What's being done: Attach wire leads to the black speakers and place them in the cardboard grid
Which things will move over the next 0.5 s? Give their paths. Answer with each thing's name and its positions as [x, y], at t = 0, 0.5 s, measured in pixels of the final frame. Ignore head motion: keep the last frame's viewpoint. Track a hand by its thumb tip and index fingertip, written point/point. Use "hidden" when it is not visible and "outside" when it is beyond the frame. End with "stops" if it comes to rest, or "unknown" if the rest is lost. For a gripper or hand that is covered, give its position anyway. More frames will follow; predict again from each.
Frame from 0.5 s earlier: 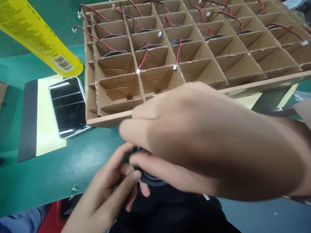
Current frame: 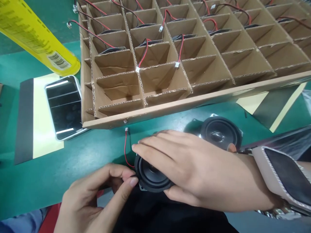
right hand: [160, 182]/[138, 154] [161, 176]/[140, 160]

